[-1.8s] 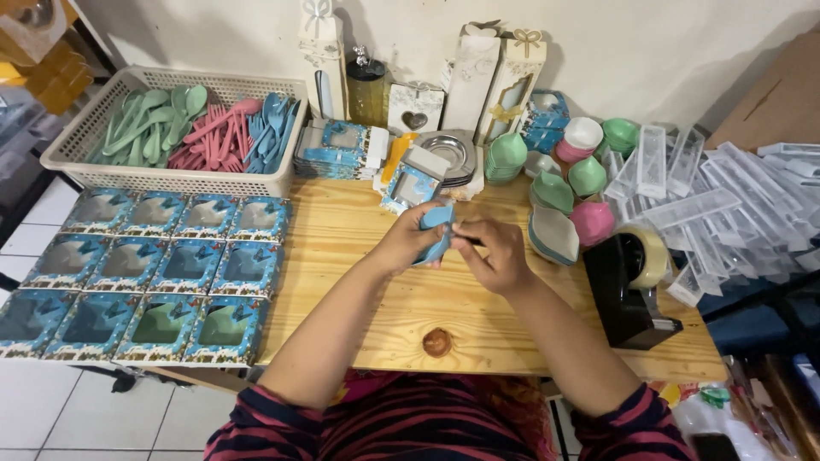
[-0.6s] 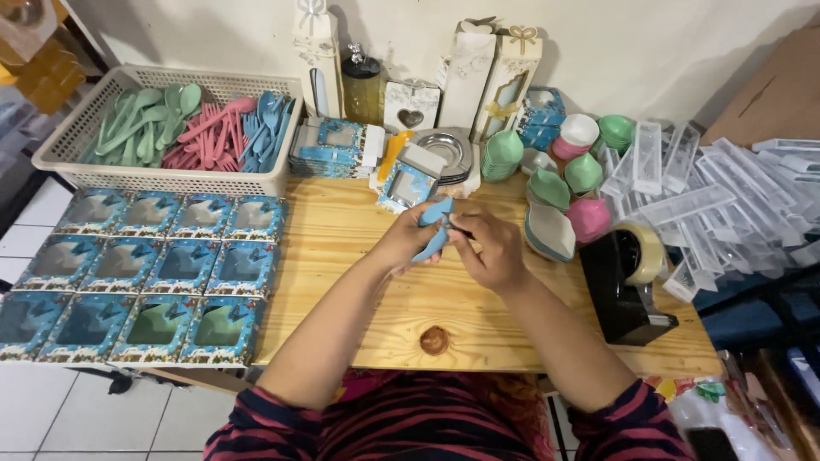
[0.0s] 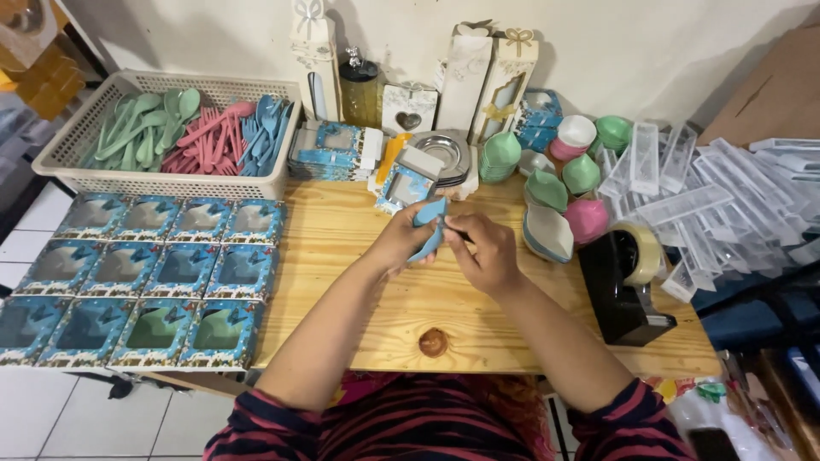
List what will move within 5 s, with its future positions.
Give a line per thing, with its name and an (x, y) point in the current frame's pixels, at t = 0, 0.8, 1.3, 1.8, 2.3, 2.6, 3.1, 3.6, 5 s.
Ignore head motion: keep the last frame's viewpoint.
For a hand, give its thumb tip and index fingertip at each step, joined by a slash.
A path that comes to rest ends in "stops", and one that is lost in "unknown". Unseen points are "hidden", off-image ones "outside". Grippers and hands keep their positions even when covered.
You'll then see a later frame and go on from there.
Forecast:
small black-handled cutter: (457, 232) (466, 228) (459, 236) (462, 235) (466, 222) (462, 213) (453, 226) hidden hidden
left hand: (440, 221)/(445, 209) (450, 224)/(451, 215) (449, 224)/(449, 216) (449, 226)/(449, 219) (443, 215)/(445, 206) (426, 214)/(425, 200) (428, 221)/(432, 199) (433, 226)/(439, 203) (432, 225)/(438, 203)
right hand: (448, 232)/(449, 224) (457, 226)/(455, 220) (446, 237)/(448, 225) (452, 233)/(449, 226) (459, 221)/(455, 206) (455, 215)/(458, 182) (444, 225)/(435, 200) (444, 240)/(431, 222) (450, 237)/(441, 216)

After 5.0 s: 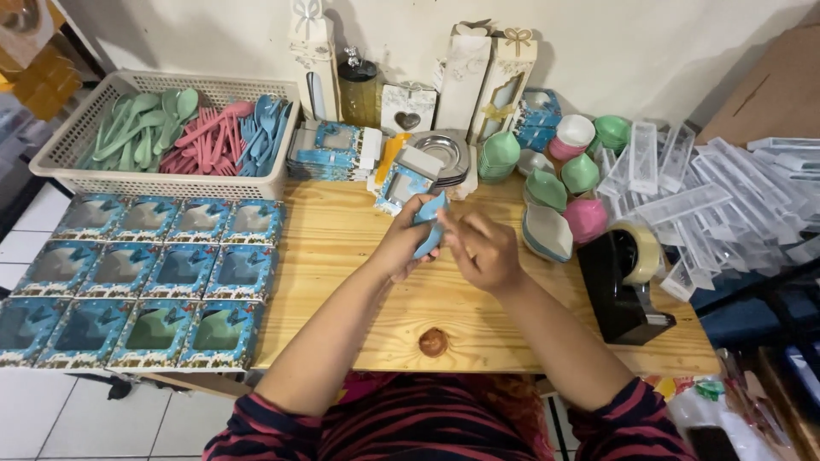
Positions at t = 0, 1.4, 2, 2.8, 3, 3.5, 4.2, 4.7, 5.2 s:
blue leaf-shaped plastic dish: (430, 225) (440, 235) (439, 233) (435, 231) (434, 229) (435, 230) (440, 244) (435, 257) (429, 206)
small black-handled cutter: hidden hidden hidden (458, 236) (457, 231) (458, 232) (480, 237) (485, 234) (472, 218)
left hand: (433, 225)/(439, 204) (448, 233)/(454, 207) (445, 232)/(453, 209) (441, 229)/(449, 207) (441, 227)/(448, 204) (440, 230)/(447, 207) (448, 242)/(457, 221) (448, 252)/(461, 242) (448, 215)/(418, 176)
right hand: (451, 237)/(442, 216) (466, 228)/(449, 201) (461, 254)/(444, 231) (462, 240)/(448, 217) (464, 236)/(449, 212) (465, 235)/(448, 213) (445, 255)/(455, 224) (453, 243)/(461, 239) (466, 210)/(461, 215)

